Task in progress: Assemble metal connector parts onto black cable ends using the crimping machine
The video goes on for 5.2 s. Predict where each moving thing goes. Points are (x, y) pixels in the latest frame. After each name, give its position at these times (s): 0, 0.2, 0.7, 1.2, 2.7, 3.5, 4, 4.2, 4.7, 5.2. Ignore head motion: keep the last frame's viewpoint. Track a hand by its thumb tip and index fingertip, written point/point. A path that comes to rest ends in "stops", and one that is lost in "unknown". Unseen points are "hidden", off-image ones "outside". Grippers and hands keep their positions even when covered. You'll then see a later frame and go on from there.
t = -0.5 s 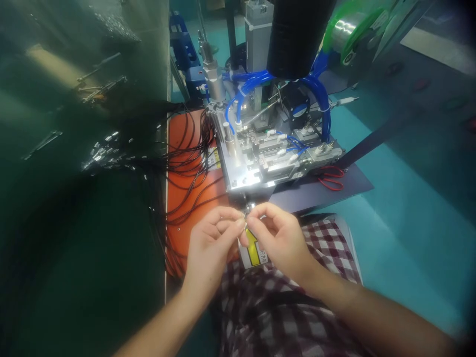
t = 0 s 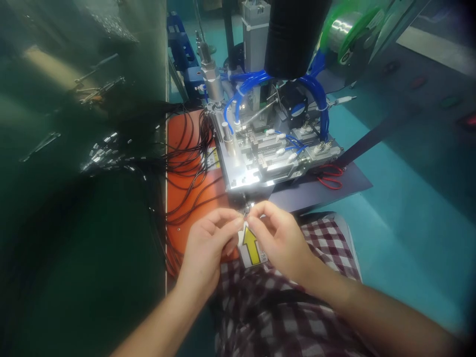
black cable with stripped wire end: (243, 219) (244, 221) (244, 224) (243, 222) (248, 216) (247, 207) (247, 207) (247, 205) (241, 208) (247, 208)
left hand: (246, 218)/(242, 224) (247, 218)/(244, 226) (250, 222)/(244, 230) (247, 222)/(241, 231) (252, 218)/(246, 221) (252, 205)/(247, 212) (251, 206)/(247, 213) (251, 205)/(247, 210) (232, 212)/(241, 212) (232, 215)/(245, 210)
right hand: (250, 218)/(251, 227) (254, 223)/(253, 231) (250, 224)/(251, 236) (246, 220)/(249, 229) (252, 216)/(256, 226) (253, 207)/(255, 216) (250, 207)/(254, 214) (249, 204)/(254, 212) (257, 200)/(260, 208) (257, 205)/(258, 208)

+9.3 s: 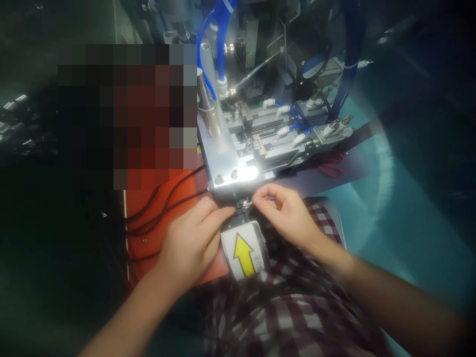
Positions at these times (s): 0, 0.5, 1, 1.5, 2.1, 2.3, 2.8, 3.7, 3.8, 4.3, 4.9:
black cable with stripped wire end: (237, 210) (236, 209) (237, 210) (237, 209) (239, 209) (241, 208) (242, 206) stops
left hand: (219, 219)/(234, 211) (218, 220)/(234, 212) (218, 220)/(233, 210) (218, 220)/(233, 211) (217, 221)/(234, 209) (218, 222)/(238, 205) stops

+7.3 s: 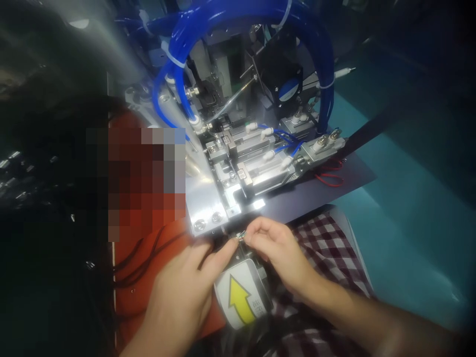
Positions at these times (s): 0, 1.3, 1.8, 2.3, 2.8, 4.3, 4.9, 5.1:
right hand: (245, 237)/(251, 242) (242, 234)/(247, 243) (240, 233)/(247, 244) (239, 231)/(244, 241) (238, 227)/(244, 240) (247, 238)/(252, 243) stops

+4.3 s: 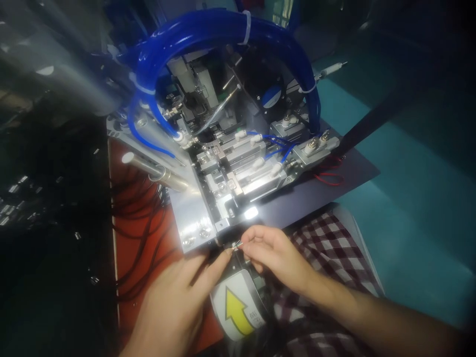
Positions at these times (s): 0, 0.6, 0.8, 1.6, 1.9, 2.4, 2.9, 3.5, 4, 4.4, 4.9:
black cable with stripped wire end: (232, 250) (233, 249) (232, 249) (232, 249) (233, 250) (222, 255) (208, 269) (179, 289) (180, 286) stops
left hand: (198, 277)/(228, 253) (196, 280)/(228, 251) (197, 280)/(227, 251) (198, 280)/(226, 252) (201, 279)/(228, 254) (192, 280)/(215, 261) (182, 289)/(204, 269) (131, 329)/(166, 302) (136, 322)/(164, 299) stops
right hand: (241, 249)/(246, 253) (239, 247)/(246, 254) (239, 248)/(245, 256) (239, 248)/(245, 255) (239, 245)/(243, 253) (238, 245)/(241, 252) (256, 267)/(231, 258) (252, 263)/(230, 257) (240, 246)/(247, 264) (237, 247)/(245, 261) (249, 270)/(234, 259)

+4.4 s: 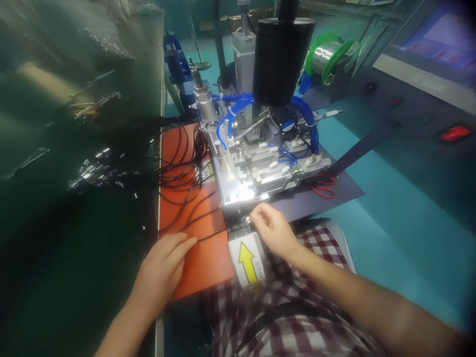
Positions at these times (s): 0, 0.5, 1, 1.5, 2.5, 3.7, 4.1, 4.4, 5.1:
right hand: (253, 214)/(256, 224) (260, 226)/(250, 221) (247, 235)/(239, 225) (247, 231)/(244, 224) (257, 231)/(249, 222) (258, 224)/(248, 221) (266, 226)/(256, 220) (296, 274)/(289, 274) (285, 296)/(284, 303)

